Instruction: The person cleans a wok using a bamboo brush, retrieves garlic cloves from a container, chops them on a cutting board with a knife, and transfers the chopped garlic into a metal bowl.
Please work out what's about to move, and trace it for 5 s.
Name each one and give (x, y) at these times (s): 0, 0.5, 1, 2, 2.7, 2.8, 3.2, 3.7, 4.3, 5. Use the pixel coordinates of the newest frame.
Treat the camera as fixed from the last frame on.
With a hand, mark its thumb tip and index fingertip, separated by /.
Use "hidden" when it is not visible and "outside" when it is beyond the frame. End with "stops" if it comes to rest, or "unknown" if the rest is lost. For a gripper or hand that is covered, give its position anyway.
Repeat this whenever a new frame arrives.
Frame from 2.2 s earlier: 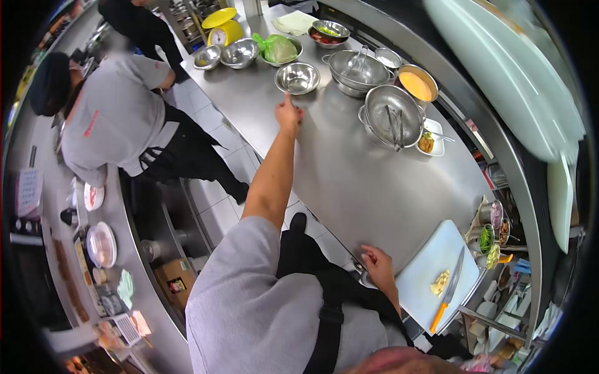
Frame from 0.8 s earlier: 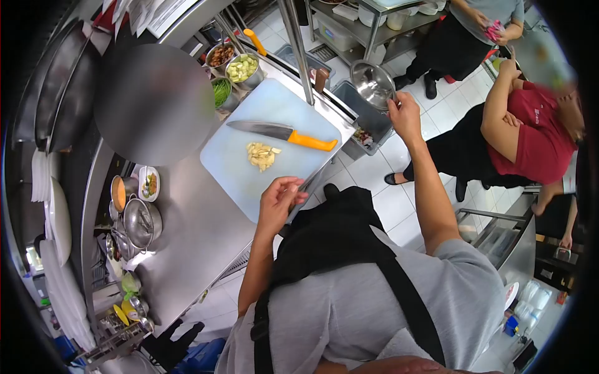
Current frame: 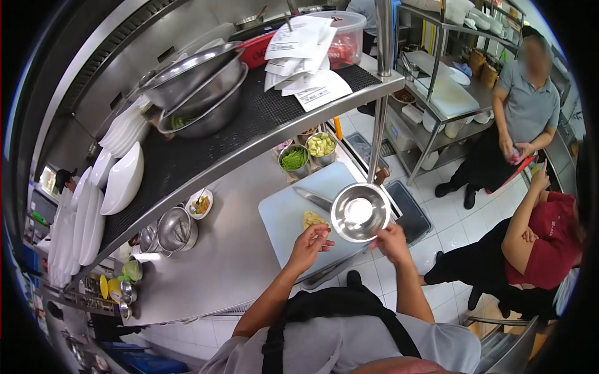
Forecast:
small stainless steel bowl: (360, 212) (277, 242) (218, 279) (159, 328) (160, 332) (173, 337) (205, 344) outside outside (235, 348)
left hand: (325, 232)/(328, 230) (266, 258)/(263, 264) (208, 305)/(210, 309) (155, 348)/(157, 349) (155, 359)/(158, 361) (167, 364)/(170, 366) outside outside outside (214, 371)/(216, 369)
right hand: (375, 231)/(372, 229) (407, 186)/(429, 171) (259, 290)/(253, 283) (165, 323)/(165, 322) (168, 344)/(172, 343) (172, 346)/(177, 346) (196, 354)/(200, 355) outside outside (230, 349)/(237, 348)

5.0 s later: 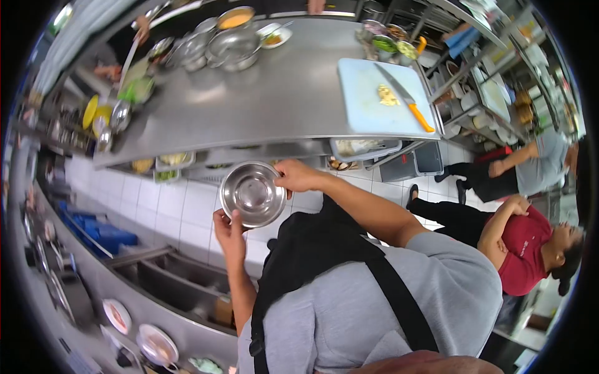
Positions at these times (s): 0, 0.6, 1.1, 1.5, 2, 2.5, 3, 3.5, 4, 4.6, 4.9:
small stainless steel bowl: (253, 194) (343, 72) (331, 43) stops
chef's knife with orange handle: (404, 95) (407, 94) (400, 122) (387, 117) (395, 93) (395, 91) (386, 88) (384, 92) (379, 89) (455, 134) (458, 127)
pile of chopped garlic: (387, 95) (387, 95) (391, 103) (385, 96) (368, 67) (348, 55) (330, 46) stops
left hand: (229, 214)/(229, 214) (348, 72)/(346, 78) (405, 103)/(401, 85) (395, 90)/(394, 84) (365, 56)/(363, 53) (371, 51)/(364, 43) (326, 57)/(323, 59) (314, 68)/(316, 71) (308, 101)/(308, 103) (312, 109)/(311, 113) (312, 109)/(308, 114)
right hand: (273, 180)/(279, 181) (418, 112)/(421, 102) (406, 134)/(400, 132) (394, 123)/(387, 122) (407, 100)/(399, 101) (406, 101)/(399, 102) (386, 111)/(390, 99) (389, 119)/(395, 110) (384, 113)/(388, 103) (458, 155)/(460, 154) (466, 140)/(467, 142)

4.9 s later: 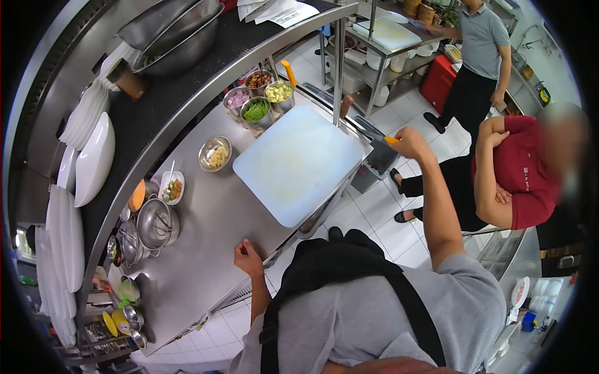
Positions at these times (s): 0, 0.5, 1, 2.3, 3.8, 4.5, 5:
chef's knife with orange handle: (377, 137) (349, 116) (338, 102) stops
left hand: (245, 240)/(247, 244) (246, 242)/(247, 246) (230, 245)/(243, 249) (361, 231)/(374, 243) (448, 215)/(441, 212) (445, 135)/(437, 138) (457, 185)/(453, 195)
right hand: (394, 144)/(398, 142) (352, 110)/(355, 110) (362, 86)/(362, 89) (364, 265)/(364, 260) (543, 232)/(543, 231) (534, 206)/(534, 206) (508, 173)/(508, 175)

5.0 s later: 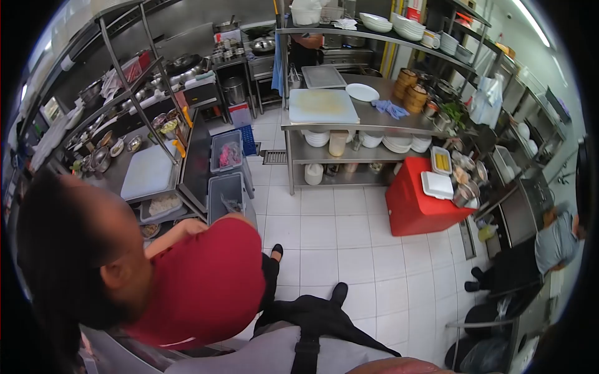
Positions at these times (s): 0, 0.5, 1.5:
left hand: (134, 227)/(130, 230) (134, 275)/(133, 281) (280, 237)/(281, 241)
right hand: (366, 337)/(366, 340) (408, 227)/(407, 231) (271, 150)/(264, 150)

